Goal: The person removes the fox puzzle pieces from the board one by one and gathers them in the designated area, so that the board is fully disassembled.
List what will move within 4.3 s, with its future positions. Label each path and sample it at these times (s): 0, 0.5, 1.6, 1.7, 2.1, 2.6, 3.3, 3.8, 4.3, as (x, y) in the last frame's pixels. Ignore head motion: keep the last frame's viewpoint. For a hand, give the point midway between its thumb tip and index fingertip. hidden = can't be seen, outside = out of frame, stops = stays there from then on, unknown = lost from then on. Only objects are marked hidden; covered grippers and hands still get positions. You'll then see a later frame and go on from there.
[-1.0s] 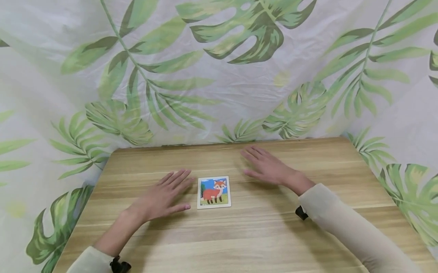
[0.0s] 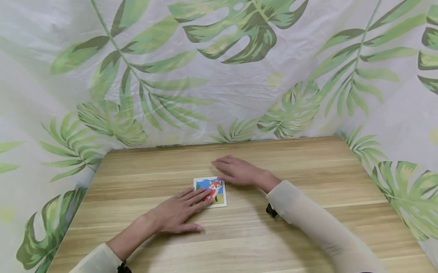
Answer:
right hand: (207, 169) (200, 173) (192, 181) stops

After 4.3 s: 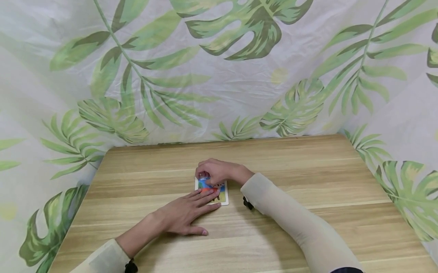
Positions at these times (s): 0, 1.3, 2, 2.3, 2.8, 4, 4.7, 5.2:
blue sky and green tree puzzle piece: (203, 182) (202, 182) (202, 181) (204, 181) (204, 181) (201, 181) (206, 179) (216, 179)
right hand: (195, 179) (195, 179) (194, 179) (195, 180) (195, 180) (193, 180) (197, 175) (208, 176)

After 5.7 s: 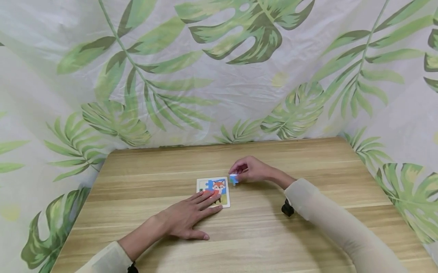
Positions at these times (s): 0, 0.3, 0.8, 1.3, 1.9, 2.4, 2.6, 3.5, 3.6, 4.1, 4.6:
blue sky and green tree puzzle piece: (233, 179) (241, 178) (250, 178) (254, 177) stops
right hand: (225, 176) (233, 176) (241, 175) (245, 175) (245, 175) (245, 175) (244, 175) (217, 177) (214, 177) (205, 183) (203, 185)

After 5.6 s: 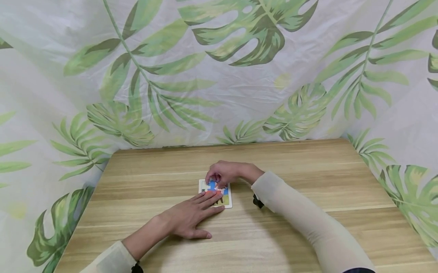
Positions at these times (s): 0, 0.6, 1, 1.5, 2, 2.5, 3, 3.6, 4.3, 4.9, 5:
blue sky and fox ear puzzle piece: (213, 184) (213, 184) (213, 183) (212, 182) (217, 178) (227, 176) (243, 174) (262, 173) (273, 176) stops
right hand: (205, 185) (205, 185) (205, 185) (204, 182) (208, 178) (219, 175) (233, 174) (253, 173) (263, 176) stops

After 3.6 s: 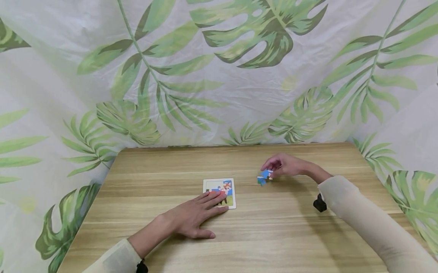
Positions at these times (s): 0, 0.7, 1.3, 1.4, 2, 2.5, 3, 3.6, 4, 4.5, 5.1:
blue sky and fox ear puzzle piece: (267, 174) (278, 178) (278, 179) stops
right hand: (258, 174) (268, 178) (268, 178) (268, 179) (266, 179) (264, 176) (247, 176) (228, 180) (219, 183) (217, 185) (218, 187)

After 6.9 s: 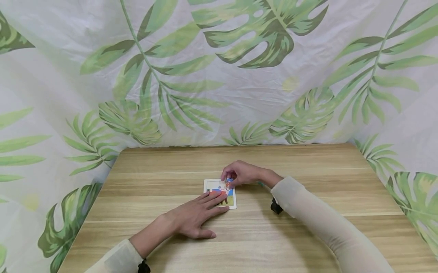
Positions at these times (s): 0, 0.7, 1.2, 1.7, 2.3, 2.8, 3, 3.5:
fox face puzzle piece: (229, 182) (230, 181) (241, 179) (256, 178) (276, 178) (289, 179) (292, 180) (294, 181)
right hand: (218, 184) (220, 181) (231, 177) (244, 177) (264, 177) (277, 178) (280, 179) (282, 180)

